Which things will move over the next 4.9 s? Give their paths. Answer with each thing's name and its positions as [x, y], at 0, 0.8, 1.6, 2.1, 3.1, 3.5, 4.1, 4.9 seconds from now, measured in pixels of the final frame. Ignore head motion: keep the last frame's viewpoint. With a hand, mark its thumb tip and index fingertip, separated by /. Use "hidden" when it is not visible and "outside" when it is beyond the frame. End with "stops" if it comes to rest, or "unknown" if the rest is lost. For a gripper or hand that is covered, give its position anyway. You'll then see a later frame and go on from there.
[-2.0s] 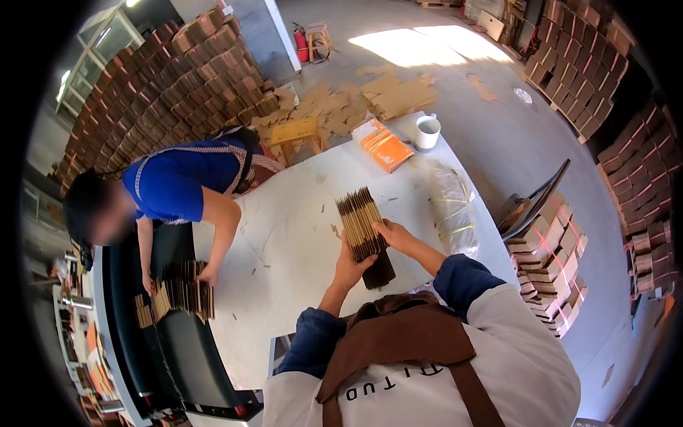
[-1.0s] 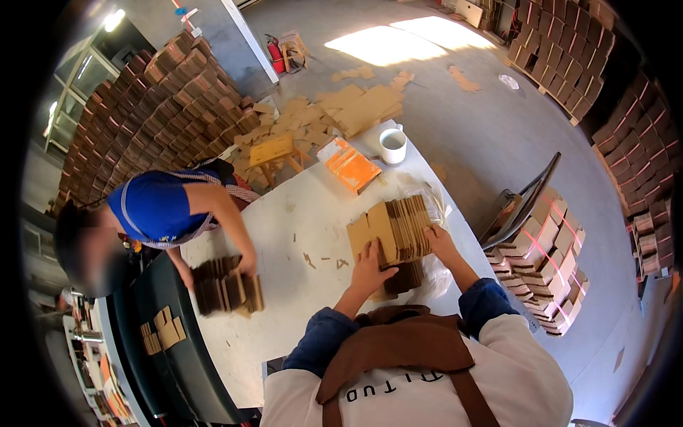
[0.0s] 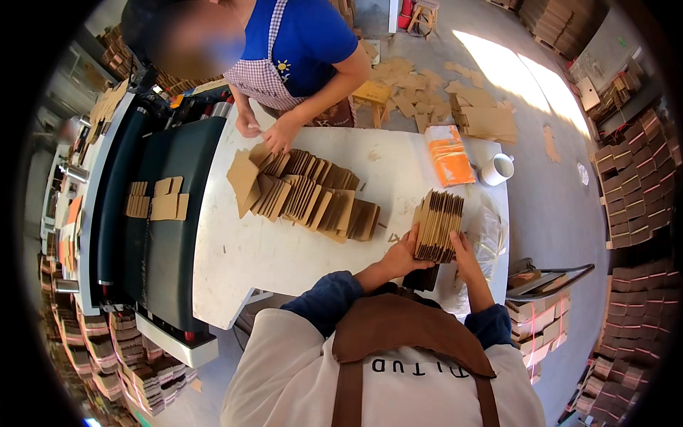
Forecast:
small stack of folded cardboard blanks: [438, 230] [438, 169] [390, 178] stops
single brown cardboard box blank: hidden hidden [258, 196] [266, 256] [243, 281] [237, 277] [254, 268] [255, 269]
left hand: [431, 264]/[413, 220] [442, 204]/[429, 173] [250, 213]/[253, 216] [295, 288]/[299, 288] [225, 287]/[227, 282] [253, 303]/[257, 300] [233, 263]/[229, 249] [242, 265]/[238, 265]
right hand: [452, 232]/[450, 229] [480, 175]/[489, 171] [366, 244]/[366, 235] [292, 253]/[291, 250] [270, 278]/[275, 280] [251, 261]/[256, 258] [255, 265]/[249, 249] [257, 265]/[250, 249]

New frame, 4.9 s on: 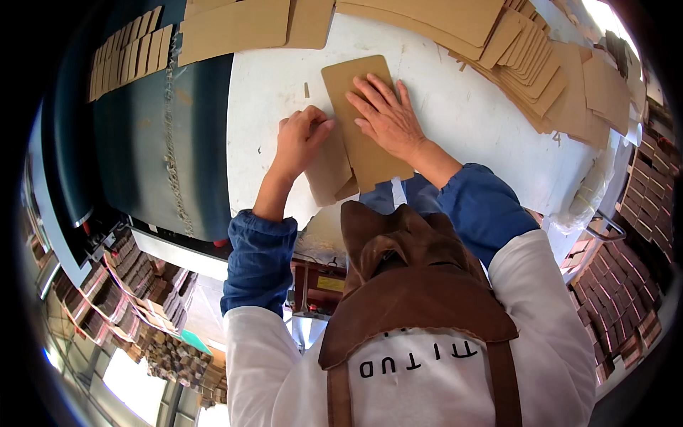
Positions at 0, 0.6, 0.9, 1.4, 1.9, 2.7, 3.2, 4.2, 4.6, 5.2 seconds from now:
single brown cardboard box blank: [357, 130] [381, 170] [404, 198] [429, 241] [429, 254] [416, 243] [412, 246] [339, 230] [364, 266] [383, 276]
left hand: [329, 123]/[320, 121] [345, 182]/[339, 185] [353, 184]/[347, 185] [382, 216]/[377, 212] [382, 237]/[381, 232] [380, 246]/[345, 198] [369, 236]/[359, 217] [298, 244]/[312, 229] [315, 258]/[326, 242] [345, 259]/[354, 243]
right hand: [359, 122]/[351, 94] [408, 135]/[424, 129] [362, 171]/[372, 135] [405, 225]/[395, 198] [401, 245]/[399, 222] [382, 221]/[396, 203] [381, 218]/[391, 203] [360, 199]/[380, 188] [361, 251]/[345, 227] [353, 245]/[351, 230]

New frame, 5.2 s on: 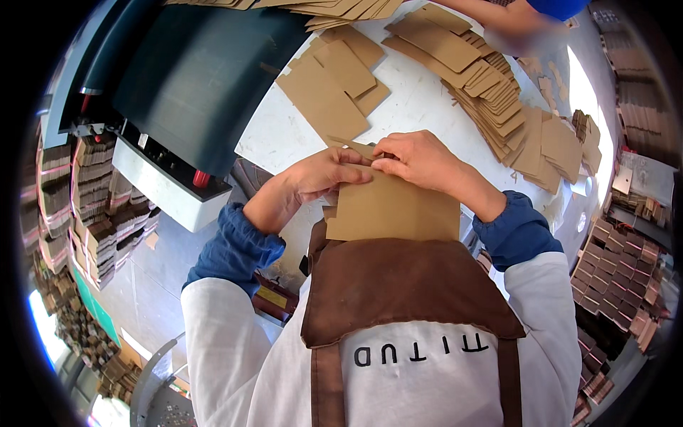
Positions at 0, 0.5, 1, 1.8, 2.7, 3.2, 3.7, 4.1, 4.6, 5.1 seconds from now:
single brown cardboard box blank: [393, 203] [396, 198] [398, 201] [412, 132] [419, 143] stops
left hand: [370, 175]/[375, 172] [371, 175]/[379, 164] [372, 179]/[381, 167] [393, 148]/[391, 142] [382, 168]/[379, 148] [383, 167]/[379, 146] [386, 169]/[384, 148] [388, 168]/[385, 148] [393, 167]/[382, 146] [385, 170]/[371, 151]
right hand: [382, 163]/[381, 155] [383, 153]/[385, 151] [395, 160]/[390, 157] [451, 93]/[454, 76] [417, 114]/[427, 96] stops

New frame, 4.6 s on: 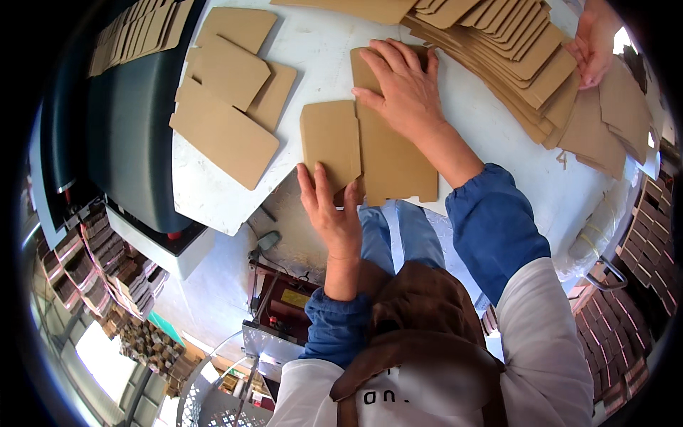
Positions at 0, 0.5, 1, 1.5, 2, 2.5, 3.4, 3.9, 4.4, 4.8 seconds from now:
single brown cardboard box blank: [379, 137] [379, 138] [380, 137] [378, 139] [375, 136] [377, 130] [357, 112] [337, 112] [347, 120] [368, 140]
left hand: [349, 184]/[317, 164] [338, 192]/[304, 174] [346, 179]/[321, 158] [343, 175]/[321, 155] [338, 174]/[318, 153] [342, 171]/[344, 142] [302, 157]/[294, 130] [289, 154]/[284, 135] [298, 155]/[288, 133] [287, 156]/[279, 136]
right hand: [358, 89]/[368, 53] [359, 88]/[369, 53] [359, 89]/[369, 54] [357, 87]/[368, 52] [363, 104]/[371, 68] [365, 109]/[371, 73] [381, 94]/[400, 83] [367, 97]/[393, 75] [300, 80]/[308, 65] [322, 111]/[330, 97]

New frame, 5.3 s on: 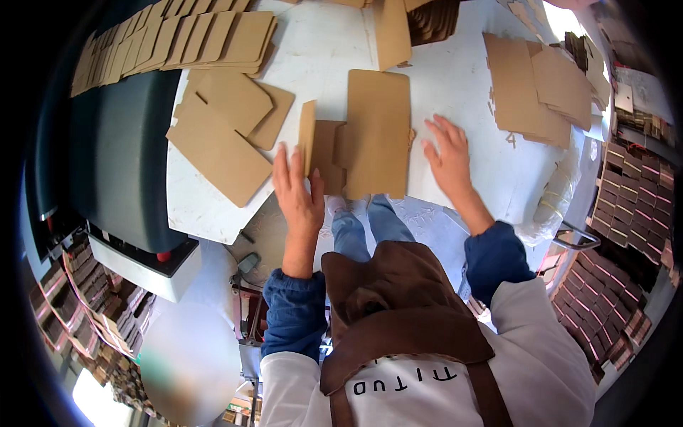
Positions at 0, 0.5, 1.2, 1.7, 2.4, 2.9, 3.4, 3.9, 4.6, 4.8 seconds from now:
single brown cardboard box blank: [365, 137] [362, 150] [528, 185] hidden hidden hidden hidden hidden hidden hidden
large stack of folded cardboard blanks: [418, 23] [418, 23] [418, 23] [418, 23] [418, 23] [418, 23] [418, 23] [418, 23] [418, 23] [391, 52]
left hand: [315, 176]/[303, 153] [348, 170]/[342, 159] [450, 213]/[438, 170] [365, 175]/[355, 167] [225, 172]/[218, 176] [217, 167]/[209, 168] [196, 116]/[179, 106] outside outside outside
right hand: [424, 144]/[426, 124] [403, 169]/[403, 156] [505, 232]/[496, 220] unknown

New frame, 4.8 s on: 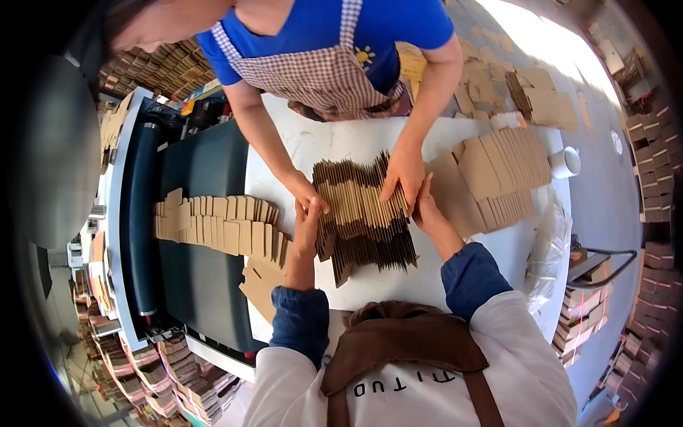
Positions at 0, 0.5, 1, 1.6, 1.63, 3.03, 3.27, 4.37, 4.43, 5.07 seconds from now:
large stack of folded cardboard blanks: [361, 213] [373, 245] [476, 279] [512, 263] [512, 264] [481, 272] stops
left hand: [313, 197]/[300, 195] [334, 249]/[345, 242] [458, 287]/[451, 266] [467, 276]/[457, 263] [465, 277]/[456, 264] [463, 273]/[437, 244] stops
right hand: [429, 172]/[403, 175] [422, 225]/[403, 225] [523, 267]/[501, 257] [568, 283]/[571, 273] [562, 285]/[567, 273] [536, 284]/[545, 268] [536, 285]/[543, 271] [514, 289]/[541, 270] stops

